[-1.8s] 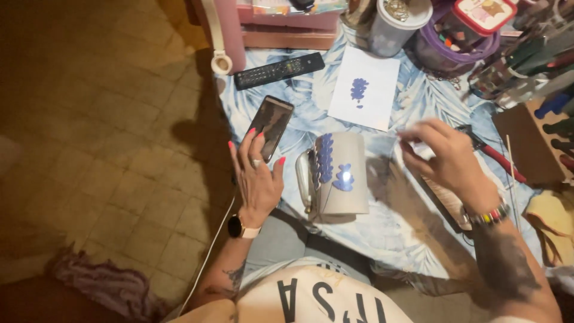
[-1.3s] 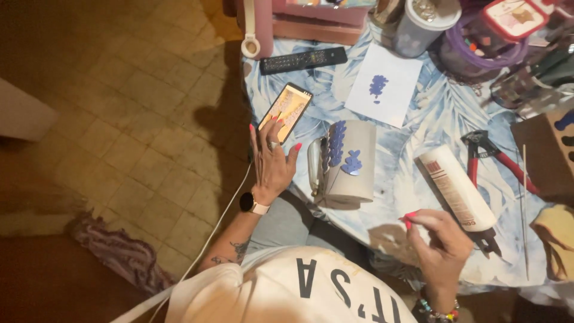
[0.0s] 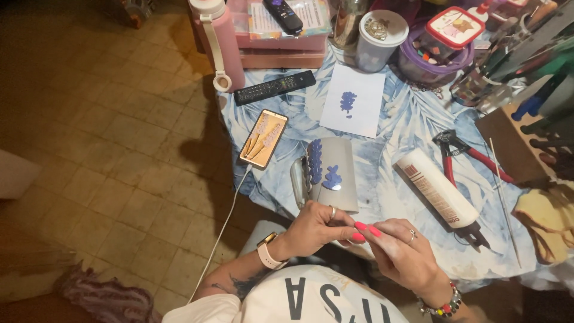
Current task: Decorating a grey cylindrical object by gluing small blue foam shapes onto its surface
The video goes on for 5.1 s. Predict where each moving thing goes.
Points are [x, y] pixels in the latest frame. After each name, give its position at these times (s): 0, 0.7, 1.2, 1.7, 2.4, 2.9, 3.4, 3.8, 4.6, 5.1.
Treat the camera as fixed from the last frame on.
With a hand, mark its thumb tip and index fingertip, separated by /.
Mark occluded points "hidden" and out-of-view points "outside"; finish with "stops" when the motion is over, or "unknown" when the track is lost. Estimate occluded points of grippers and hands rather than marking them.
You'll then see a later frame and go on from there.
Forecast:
white glue bottle with dark nozzle: [439, 192] [495, 160] [506, 183] [512, 184] [526, 193] [513, 168] [417, 177] [434, 189] stops
small blue foam petal: hidden hidden [364, 189] [362, 191] [363, 191] [359, 202] [354, 214] [351, 223] [354, 182] [341, 160]
left hand: [362, 235]/[361, 236] [353, 191]/[334, 199] [360, 189]/[350, 192] [358, 187]/[350, 196] [358, 190]/[352, 197] [369, 203]/[365, 199] [352, 226]/[356, 237] [344, 225]/[343, 237] [325, 234]/[337, 230] [325, 184]/[323, 157]
right hand: [371, 239]/[364, 228] [461, 180]/[487, 168] [487, 204]/[514, 170] [480, 206]/[503, 170] [482, 212]/[517, 174] [449, 190]/[480, 165] [416, 190]/[432, 170] [357, 232]/[355, 232] [360, 190]/[359, 184] [347, 164]/[344, 164]

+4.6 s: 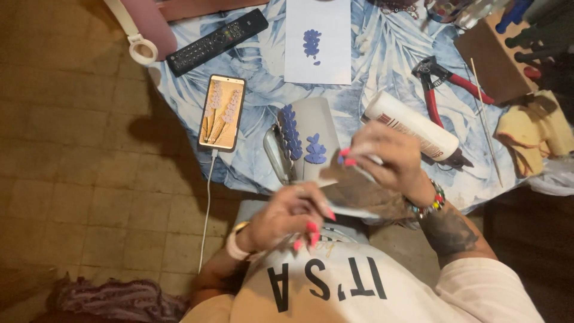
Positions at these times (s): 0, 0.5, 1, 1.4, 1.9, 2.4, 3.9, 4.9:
long wooden skewer: [486, 121] [486, 121] [486, 121] [486, 121] [486, 121] [486, 121] [489, 129] [441, 159]
small blue foam petal: [341, 160] [323, 139] stops
left hand: [321, 226]/[331, 213] [309, 171]/[299, 134] [314, 179]/[303, 134] [316, 183]/[305, 138] [317, 183]/[306, 140] [317, 183]/[305, 140] [271, 152]/[271, 137] [321, 187]/[298, 139]
right hand: [348, 163]/[345, 158] [326, 134]/[323, 134] [328, 136]/[327, 135] [329, 137]/[330, 133] [326, 137]/[325, 133] [325, 138]/[325, 135] [500, 134]/[505, 134] [350, 145]/[346, 147]

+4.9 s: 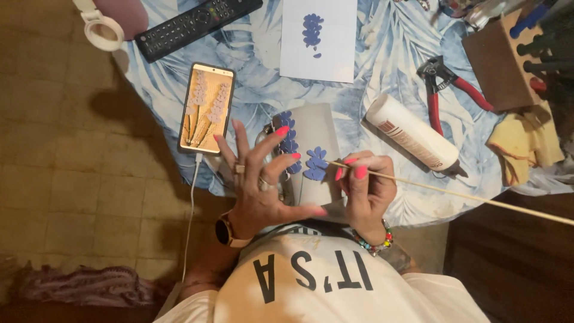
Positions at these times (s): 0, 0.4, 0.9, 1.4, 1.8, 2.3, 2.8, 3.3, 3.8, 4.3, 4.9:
long wooden skewer: [457, 194] [447, 202] [448, 215] [452, 221] [451, 223] [449, 226] [447, 226] [444, 230] [442, 224] [441, 230] [440, 231]
left hand: [324, 216]/[297, 155] [336, 210]/[305, 147] [339, 208]/[309, 145] [334, 207]/[308, 148] stops
right hand: [359, 169]/[353, 169] [351, 166]/[341, 162] [345, 164]/[335, 162] [344, 166]/[333, 162] [344, 166]/[334, 162] [341, 166]/[330, 166] [340, 167]/[329, 167] [338, 166]/[327, 166] stops

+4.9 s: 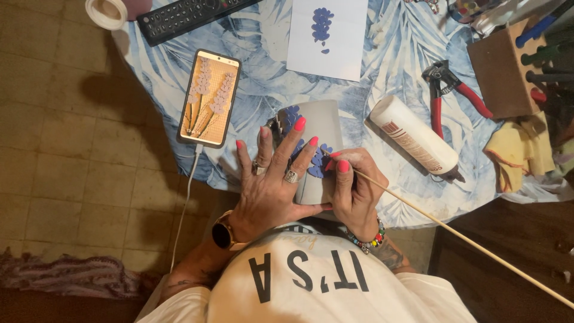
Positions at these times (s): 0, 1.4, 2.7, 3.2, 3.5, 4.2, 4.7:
long wooden skewer: [452, 231] [457, 232] [459, 223] [459, 217] [459, 218] [458, 223] [458, 224]
right hand: [346, 162]/[334, 161] [354, 160]/[341, 159] [358, 162]/[346, 162] [360, 161]/[347, 163] [359, 161]/[346, 162] [358, 165]/[346, 163] [353, 164]/[341, 164]

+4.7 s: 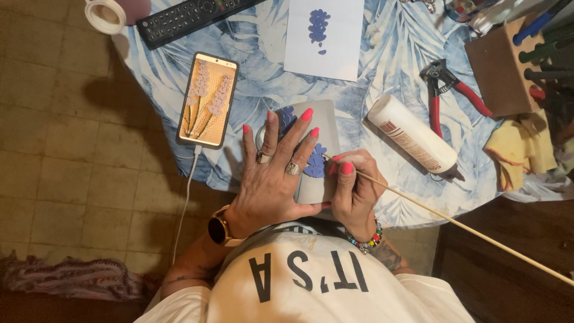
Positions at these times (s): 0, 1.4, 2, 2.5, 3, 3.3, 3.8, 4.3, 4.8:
white glue bottle with dark nozzle: [414, 136] [414, 136] [414, 136] [414, 136] [414, 136] [415, 131] outside [563, 220] [557, 218]
long wooden skewer: [456, 222] hidden [459, 90] stops
small blue foam petal: [322, 52] [322, 52] [322, 46] [387, 126] [406, 259] hidden hidden hidden [388, 245]
left hand: [324, 207]/[315, 133] [296, 167]/[293, 142] [289, 160]/[286, 130] [347, 200]/[333, 169] [393, 244]/[391, 242] [376, 242]/[375, 241] [376, 237]/[367, 237] [373, 229]/[365, 230] [381, 231]/[369, 229]
right hand: [349, 163]/[337, 163] [391, 80]/[389, 68] [328, 48]/[326, 44] [377, 126]/[387, 122] [413, 277]/[414, 276] [418, 162]/[444, 130] [572, 196]/[560, 123] [533, 255]/[528, 178] [510, 250]/[502, 179]

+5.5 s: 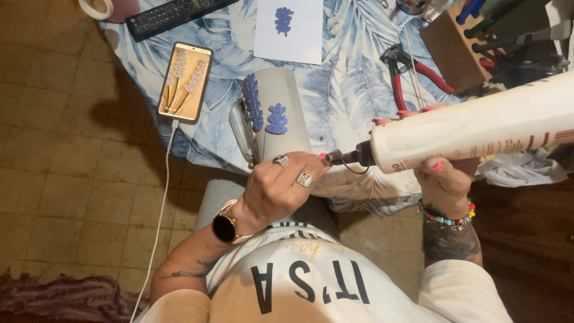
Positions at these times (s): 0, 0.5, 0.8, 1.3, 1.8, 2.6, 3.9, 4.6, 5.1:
white glue bottle with dark nozzle: [475, 128] [473, 141] [396, 98] [386, 115] stops
small blue foam petal: [326, 161] [319, 150] [316, 144] [309, 134] [298, 119] [288, 106] stops
left hand: [325, 163]/[318, 168] [327, 166]/[327, 166] [323, 166]/[318, 168] [300, 128]/[303, 148] [281, 122]/[286, 131] [286, 156]/[276, 112] [287, 155]/[276, 110] [292, 157]/[279, 111] [292, 155]/[279, 111]
right hand: [416, 157]/[421, 108] [396, 149]/[416, 114] [388, 136]/[415, 112] [324, 144]/[321, 136] [309, 120]/[305, 116] [296, 107]/[293, 107] [291, 110]/[291, 104] stops

